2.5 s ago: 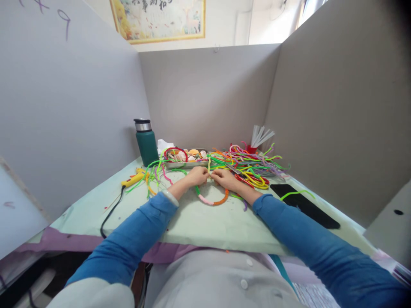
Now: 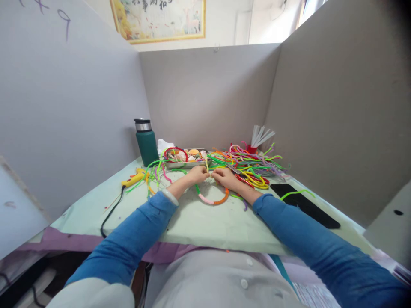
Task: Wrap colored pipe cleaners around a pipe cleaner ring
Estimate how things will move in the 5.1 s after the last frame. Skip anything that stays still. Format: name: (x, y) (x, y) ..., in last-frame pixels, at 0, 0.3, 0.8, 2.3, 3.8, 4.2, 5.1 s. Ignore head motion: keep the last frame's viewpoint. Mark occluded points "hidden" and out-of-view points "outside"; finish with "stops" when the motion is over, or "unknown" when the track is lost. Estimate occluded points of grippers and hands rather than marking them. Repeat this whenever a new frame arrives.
pale yellow pipe cleaner: (207, 165) (207, 165) (208, 165) (212, 172) (214, 175) stops

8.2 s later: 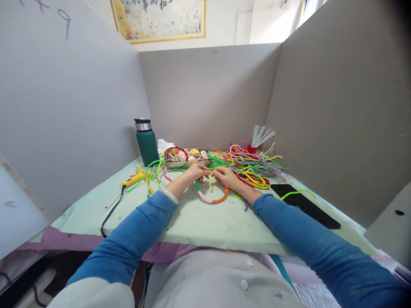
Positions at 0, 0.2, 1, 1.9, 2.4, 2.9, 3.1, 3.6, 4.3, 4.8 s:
pale yellow pipe cleaner: (210, 181) (211, 181) (213, 181) (216, 179) (216, 173) (214, 169) stops

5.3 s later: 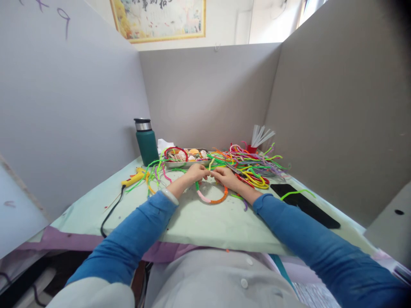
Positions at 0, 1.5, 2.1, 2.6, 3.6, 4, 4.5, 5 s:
pale yellow pipe cleaner: (211, 165) (212, 165) (213, 171) (214, 174) (211, 175) stops

